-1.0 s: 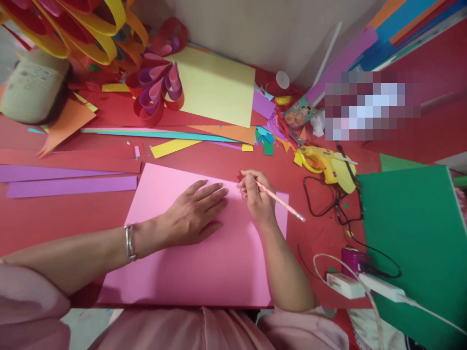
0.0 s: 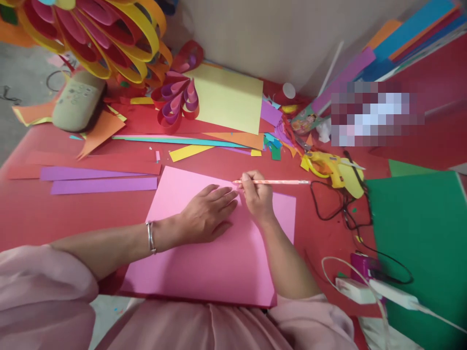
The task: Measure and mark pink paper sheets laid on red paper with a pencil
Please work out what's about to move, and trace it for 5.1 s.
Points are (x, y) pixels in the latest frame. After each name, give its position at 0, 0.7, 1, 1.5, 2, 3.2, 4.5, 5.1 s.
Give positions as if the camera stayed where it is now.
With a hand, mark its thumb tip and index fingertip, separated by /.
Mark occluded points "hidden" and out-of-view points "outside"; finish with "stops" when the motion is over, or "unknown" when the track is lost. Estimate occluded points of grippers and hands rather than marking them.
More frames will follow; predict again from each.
pink pencil: (271, 182) (266, 184) (267, 183) (266, 184) (267, 184) (262, 216) (256, 249) (284, 203)
large pink paper sheets: (217, 239) (217, 239) (217, 239) (217, 239) (217, 239) (217, 239) (244, 243) (242, 245)
left hand: (231, 222)/(237, 204) (231, 221)/(241, 203) (231, 222)/(242, 203) (232, 221)/(240, 203) (232, 221)/(239, 203) (209, 223)/(212, 204) (250, 223)/(254, 215) (250, 228)/(257, 212)
right hand: (245, 174)/(241, 182) (241, 176)/(238, 185) (241, 176)/(238, 185) (241, 176)/(238, 184) (241, 176)/(238, 183) (245, 197)/(238, 192) (247, 237)/(246, 227) (281, 180)/(273, 177)

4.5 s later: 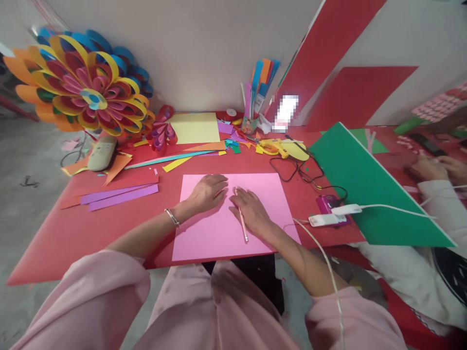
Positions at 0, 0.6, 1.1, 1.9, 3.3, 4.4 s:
pink pencil: (241, 215) (246, 174) stops
left hand: (225, 191)/(229, 188) (232, 201)/(234, 189) stops
right hand: (231, 208)/(229, 201) (237, 159)/(235, 161) (239, 159)/(237, 163) (236, 160)/(232, 164) stops

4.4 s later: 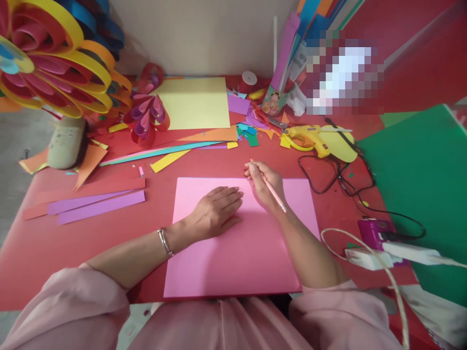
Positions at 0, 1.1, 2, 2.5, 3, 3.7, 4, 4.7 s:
right hand: (250, 165)/(244, 167) (250, 165)/(243, 167) (247, 169)/(238, 169) (235, 176)/(237, 182) (232, 178)/(233, 184) (232, 178)/(233, 184) (232, 178)/(234, 184) (243, 167)/(238, 170)

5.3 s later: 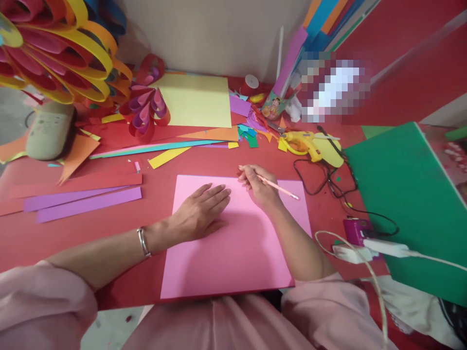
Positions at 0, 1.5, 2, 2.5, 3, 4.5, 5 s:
pink pencil: (270, 183) (269, 184) (272, 183) (258, 173) (251, 173) stops
right hand: (246, 167)/(239, 171) (244, 168)/(238, 171) (252, 168)/(238, 172) (228, 166)/(229, 176) (223, 170)/(226, 180) stops

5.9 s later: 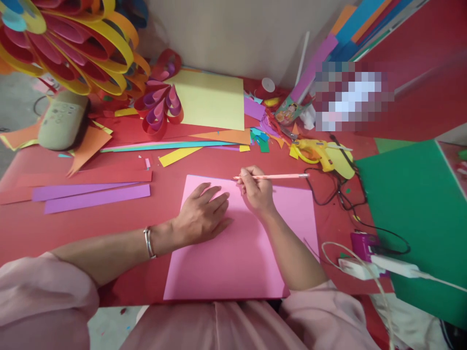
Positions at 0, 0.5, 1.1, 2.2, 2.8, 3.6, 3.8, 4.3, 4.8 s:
pink pencil: (271, 177) (271, 177) (271, 177) (270, 177) (271, 188) (254, 183) stops
left hand: (230, 217)/(229, 206) (228, 225)/(231, 207) (223, 226)/(229, 207) stops
right hand: (242, 169)/(241, 179) (242, 169)/(240, 179) (241, 169)/(240, 179) (241, 170)/(239, 179) (237, 173)/(236, 179) (222, 178)/(225, 185) stops

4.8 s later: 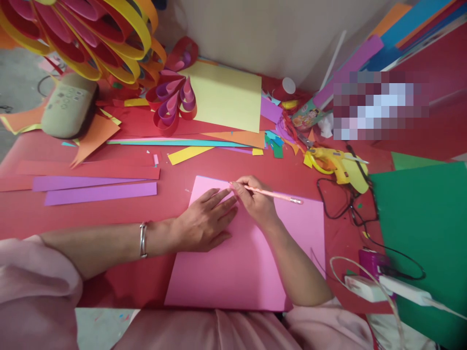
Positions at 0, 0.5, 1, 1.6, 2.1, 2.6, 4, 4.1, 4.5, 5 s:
pink pencil: (266, 193) (278, 189) (270, 179) (272, 181) (272, 180) (272, 180) (271, 180) (271, 180) (266, 182) (254, 185)
left hand: (230, 232)/(237, 210) (230, 231)/(236, 212) (224, 231)/(228, 211) (222, 230)/(224, 210) (222, 230)/(223, 210) (222, 229)/(223, 210) (223, 229)/(224, 210) (222, 229)/(225, 210) (224, 230)/(225, 209) (225, 230)/(227, 207)
right hand: (234, 183)/(235, 189) (245, 175)/(245, 181) (241, 169)/(242, 177) (242, 169)/(241, 179) (241, 169)/(241, 180) (241, 169)/(241, 180) (240, 169)/(240, 180) (240, 169)/(240, 180) (235, 172)/(235, 181) (221, 180)/(225, 187)

